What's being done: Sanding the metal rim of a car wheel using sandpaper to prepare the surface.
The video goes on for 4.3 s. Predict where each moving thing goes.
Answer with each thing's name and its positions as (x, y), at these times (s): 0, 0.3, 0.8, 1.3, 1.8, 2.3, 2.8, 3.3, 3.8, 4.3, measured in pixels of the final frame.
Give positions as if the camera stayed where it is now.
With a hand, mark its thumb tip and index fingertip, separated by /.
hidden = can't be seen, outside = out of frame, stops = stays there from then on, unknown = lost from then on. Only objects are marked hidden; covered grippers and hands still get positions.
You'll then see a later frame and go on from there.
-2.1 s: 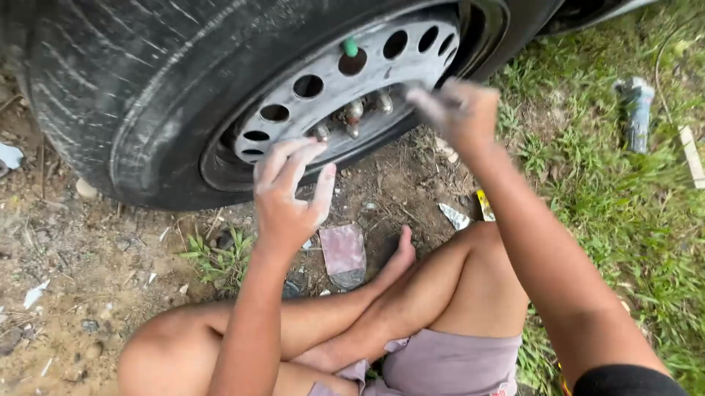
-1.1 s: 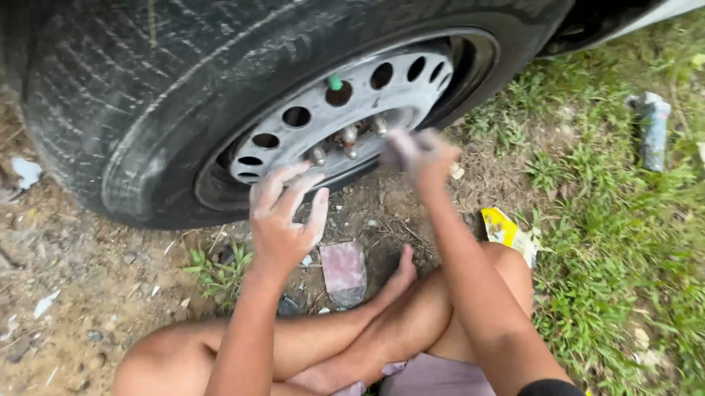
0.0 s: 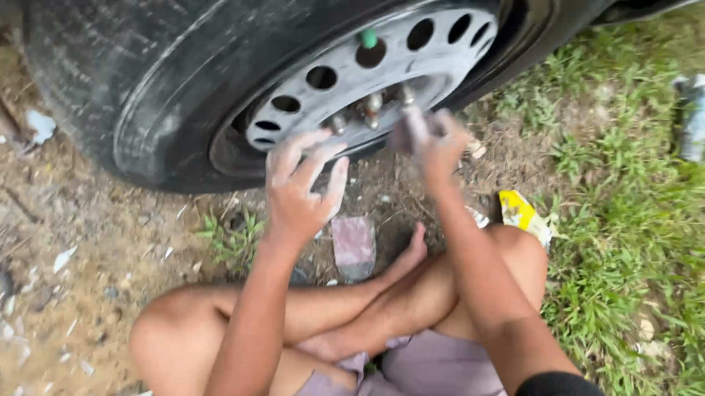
folded pink sandpaper piece: (410, 133) (410, 138) (427, 119) (437, 111) (443, 113) (442, 106) (460, 109) (387, 195) (396, 197) (411, 186)
left hand: (341, 163)/(345, 152) (343, 161)/(344, 151) (343, 159)/(347, 150) (344, 163)/(345, 153) (342, 168)/(340, 154) (341, 173)/(339, 159) (340, 179)/(336, 165) (369, 198)/(369, 169) (414, 317)/(418, 295) (419, 318)/(412, 295)
right hand: (417, 112)/(428, 134) (396, 118)/(409, 131) (418, 100)/(437, 122) (427, 88)/(437, 120) (428, 81)/(451, 132) (426, 76)/(441, 119) (443, 81)/(470, 130) (381, 187)/(388, 162) (406, 202)/(398, 165) (426, 187)/(408, 154)

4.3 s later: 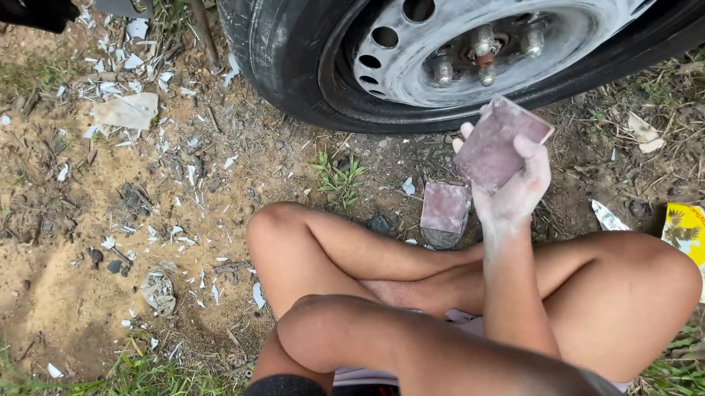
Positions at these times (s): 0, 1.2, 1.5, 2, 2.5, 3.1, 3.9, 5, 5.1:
folded pink sandpaper piece: (502, 144) (454, 81) (497, 71) (478, 83) (438, 102) (427, 100) (421, 116) (442, 122) (440, 124)
left hand: (404, 210)/(404, 189) (359, 164)/(361, 140) (353, 179)/(354, 156) (361, 176)/(363, 151) (366, 175)/(368, 146) (367, 181)/(367, 153) (392, 132)/(392, 108) (396, 155)/(395, 135) (400, 157)/(399, 136)
right hand: (518, 146)/(509, 108) (439, 81)/(435, 76) (482, 55)/(476, 52) (468, 71)/(463, 69) (430, 106)/(428, 70) (412, 108)/(423, 70) (416, 116)/(413, 85) (443, 122)/(440, 106) (439, 124)/(434, 106)

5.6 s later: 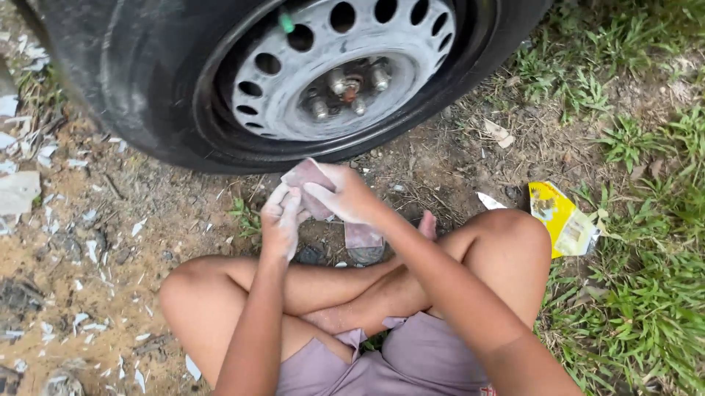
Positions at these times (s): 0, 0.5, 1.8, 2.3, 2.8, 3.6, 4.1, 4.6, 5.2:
folded pink sandpaper piece: (310, 187) (318, 190) (324, 196) (322, 194) (367, 157) (460, 68) (468, 58) (464, 59) (455, 64)
left hand: (296, 191)/(297, 182) (312, 196)/(297, 178) (313, 189)/(308, 179) (302, 185)/(303, 179) (324, 194)/(322, 180) (331, 194)/(329, 178) (338, 194)/(337, 179) stops
right hand: (310, 186)/(302, 172) (316, 190)/(333, 165) (319, 191)/(324, 173) (310, 221)/(312, 184) (361, 180)/(363, 154) (462, 64)/(468, 60) (457, 45)/(464, 55) (462, 54)/(462, 71) (458, 61)/(462, 67)

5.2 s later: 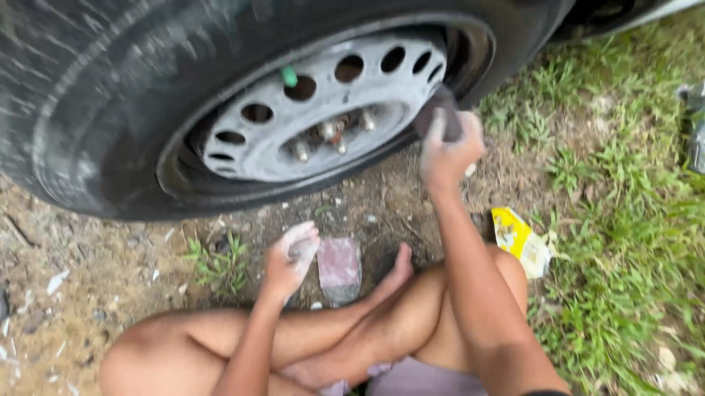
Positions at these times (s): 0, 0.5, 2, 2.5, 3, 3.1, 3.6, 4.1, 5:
folded pink sandpaper piece: (438, 113) (448, 110) (427, 130) (456, 109) (446, 121) (445, 121) (435, 130) (434, 127) (425, 135)
left hand: (318, 242)/(312, 223) (318, 241)/(313, 221) (416, 204)/(409, 165) (453, 137)/(459, 85) (458, 143)/(441, 93) (450, 144)/(435, 93) (430, 148)/(437, 90) (437, 131)/(437, 94) (425, 145)/(426, 106)
right hand: (441, 111)/(445, 117) (450, 105)/(458, 101) (433, 130)/(433, 130) (463, 129)/(449, 120) (505, 114)/(476, 103) (514, 114)/(483, 102) (527, 111)/(493, 98) (514, 112)/(479, 103) (470, 110)/(448, 114)

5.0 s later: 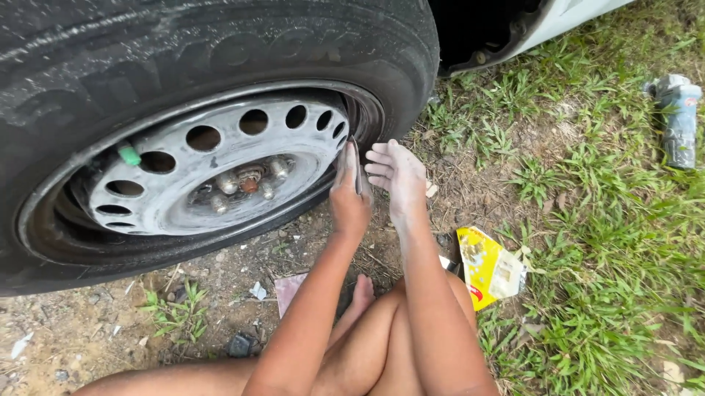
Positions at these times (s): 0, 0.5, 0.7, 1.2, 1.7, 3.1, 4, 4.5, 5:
folded pink sandpaper piece: (357, 168) (358, 169) (371, 147) (359, 166) (347, 187) (341, 177) (347, 177) (338, 183) (333, 188)
left hand: (360, 177)/(352, 141) (358, 193)/(353, 144) (376, 156)/(361, 117) (363, 183)/(354, 135) (346, 209)/(340, 166) (341, 201)/(336, 153) (353, 189)/(347, 144) (333, 208)/(339, 162) (332, 206)/(330, 165)
right hand: (392, 140)/(376, 145) (415, 130)/(392, 135) (424, 132)/(401, 136) (429, 133)/(408, 136) (441, 139)/(421, 140) (422, 134)/(401, 140) (427, 135)/(406, 140) stops

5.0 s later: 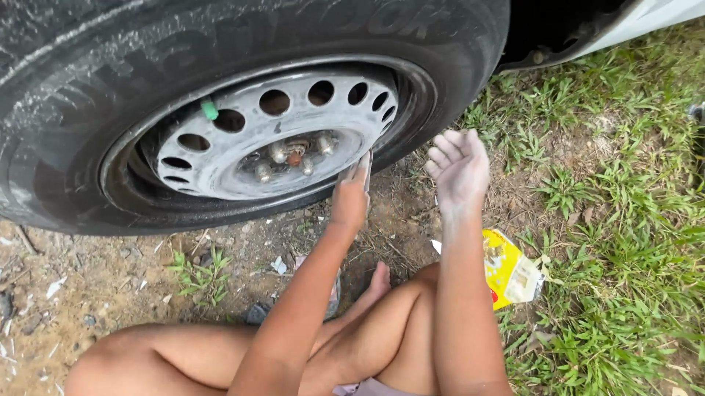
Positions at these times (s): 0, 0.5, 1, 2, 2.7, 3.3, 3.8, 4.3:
folded pink sandpaper piece: (366, 174) (357, 180) (344, 185) (361, 174) (367, 175) (379, 162) (391, 151) (380, 159)
left hand: (362, 192)/(366, 151) (353, 194)/(359, 164) (345, 203)/(347, 172) (372, 195)/(370, 150) (361, 192)/(364, 148) (375, 179)/(381, 138) (386, 172)/(386, 134) (378, 180)/(379, 136)
right hand: (473, 130)/(450, 134) (458, 129)/(434, 135) (449, 131)/(427, 138) (450, 125)/(428, 132) (457, 135)/(436, 141) (454, 131)/(432, 138) (452, 134)/(428, 143) (439, 136)/(416, 145)

